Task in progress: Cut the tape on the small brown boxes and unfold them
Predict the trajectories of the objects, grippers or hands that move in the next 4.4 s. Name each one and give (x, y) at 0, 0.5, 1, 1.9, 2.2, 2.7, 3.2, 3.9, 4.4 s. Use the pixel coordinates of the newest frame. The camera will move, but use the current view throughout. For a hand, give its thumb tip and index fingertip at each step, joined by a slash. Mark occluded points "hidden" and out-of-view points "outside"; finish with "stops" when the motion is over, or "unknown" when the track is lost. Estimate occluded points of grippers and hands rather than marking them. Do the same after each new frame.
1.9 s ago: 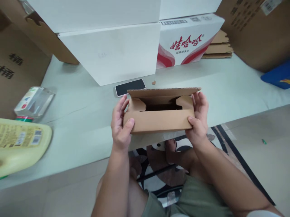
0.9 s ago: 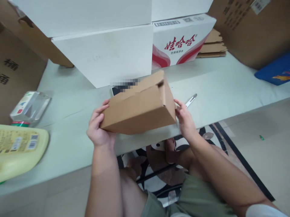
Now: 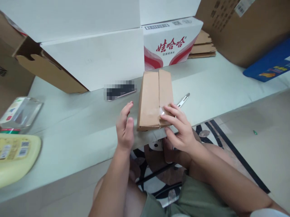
small brown cardboard box: (155, 99) (152, 99) (153, 100) (156, 96) (156, 97) (155, 97) (143, 96) (141, 98) (151, 101)
white utility knife: (183, 101) (181, 104) (192, 106) (168, 135) (174, 138) (174, 147) (186, 103) (180, 110) (180, 110)
left hand: (136, 117)/(136, 106) (146, 125)/(145, 114) (148, 124)/(147, 114) (157, 123)/(153, 113) (157, 123)/(153, 112) (154, 123)/(149, 112) (135, 118)/(127, 109) (120, 117)/(117, 114) (129, 115)/(125, 107)
right hand: (166, 128)/(158, 118) (174, 112)/(174, 107) (187, 111)/(191, 116) (163, 149)/(168, 160) (170, 152)/(181, 165) (172, 164)/(185, 178) (171, 112)/(170, 111) (167, 113)/(164, 117) (165, 116)/(168, 105)

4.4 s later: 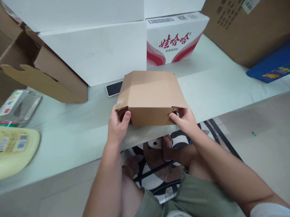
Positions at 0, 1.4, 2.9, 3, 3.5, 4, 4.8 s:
small brown cardboard box: (152, 98) (128, 107) hidden (213, 28) hidden hidden hidden
small brown cardboard box: (44, 72) (44, 72) (44, 72) (44, 72) (44, 72) outside (89, 131)
right hand: (166, 113)/(169, 103) (180, 102)/(181, 100) unknown

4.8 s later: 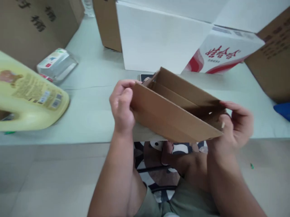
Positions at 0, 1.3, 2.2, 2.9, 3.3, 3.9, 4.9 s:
small brown cardboard box: (174, 108) (184, 102) (181, 105) (180, 105) (167, 92) (195, 95) (196, 97)
left hand: (127, 82)/(131, 89) (171, 104)/(165, 84) (166, 100)/(171, 92) (164, 97)/(172, 93) (133, 94)/(138, 87) (168, 105)/(169, 108) (191, 124)/(200, 112)
right hand: (221, 115)/(223, 108) (213, 116)/(233, 97) (215, 115)/(213, 104) (220, 116)/(218, 101) (202, 119)/(182, 108) (208, 131)/(219, 111) (203, 122)/(207, 112)

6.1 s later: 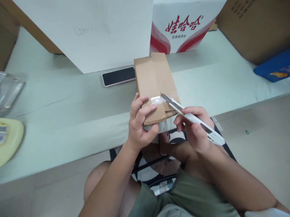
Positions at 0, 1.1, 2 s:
small brown cardboard box: (156, 87) (161, 87) (146, 85)
white utility knife: (193, 119) (219, 135) (181, 90)
left hand: (156, 123)/(157, 108) (150, 119)/(150, 105) (116, 103)/(109, 93)
right hand: (193, 123)/(182, 112) (229, 132)/(203, 135) (173, 106)/(170, 96)

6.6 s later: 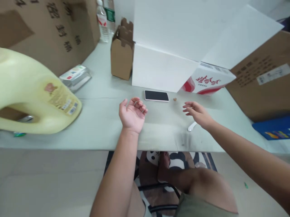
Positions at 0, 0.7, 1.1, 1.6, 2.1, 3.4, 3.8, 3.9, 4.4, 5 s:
small brown cardboard box: (122, 55) (118, 60) (120, 80) (182, 126) (190, 123) (179, 107) (198, 113) (198, 117) stops
white utility knife: (192, 126) (192, 126) (192, 126) (192, 126) (192, 126) (192, 126) (192, 126) (192, 126) (192, 126) (199, 125)
left hand: (126, 96)/(136, 100) (106, 99)/(115, 98) (91, 100)/(98, 97) (149, 97)/(155, 101) (174, 100)/(169, 99) (151, 98)/(155, 95) (169, 112)/(167, 119) (173, 121)/(168, 126) (187, 123)/(191, 117) (186, 123)/(193, 119)
right hand: (184, 108)/(184, 105) (122, 62)/(118, 49) (143, 85)/(139, 84) (206, 145)/(205, 140) (206, 135)/(214, 126) (203, 138)/(192, 126) (205, 149)/(210, 131) (210, 149)/(215, 132) (209, 137)/(206, 124) (196, 134)/(193, 128)

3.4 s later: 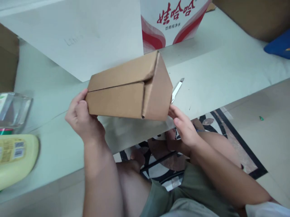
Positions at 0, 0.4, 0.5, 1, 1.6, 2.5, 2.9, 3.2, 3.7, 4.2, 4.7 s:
small brown cardboard box: (131, 89) (163, 84) (164, 89) (153, 95) (148, 102) (143, 103) (147, 98) (147, 100) (146, 101) (147, 100) (150, 102)
white utility knife: (177, 90) (177, 90) (177, 90) (177, 90) (177, 91) (177, 93) (179, 91) (174, 92) (177, 90) (179, 91) (224, 72)
left hand: (84, 99)/(88, 92) (127, 101)/(133, 109) (140, 108)/(138, 115) (139, 114)/(147, 100) (140, 113)/(150, 101) (182, 137)/(175, 109) (182, 137)/(175, 109) (180, 137)/(173, 109) (180, 136)/(174, 110) (179, 136)/(173, 110) (176, 135)/(170, 110)
right hand: (174, 117)/(163, 104) (178, 132)/(180, 105) (183, 131)/(184, 106) (183, 113)/(176, 96) (178, 107)/(175, 99) (177, 99)/(173, 85) (178, 95)/(177, 88) (177, 98)/(168, 86) (180, 96)/(171, 86) (181, 97)/(172, 88) (221, 95)/(226, 75)

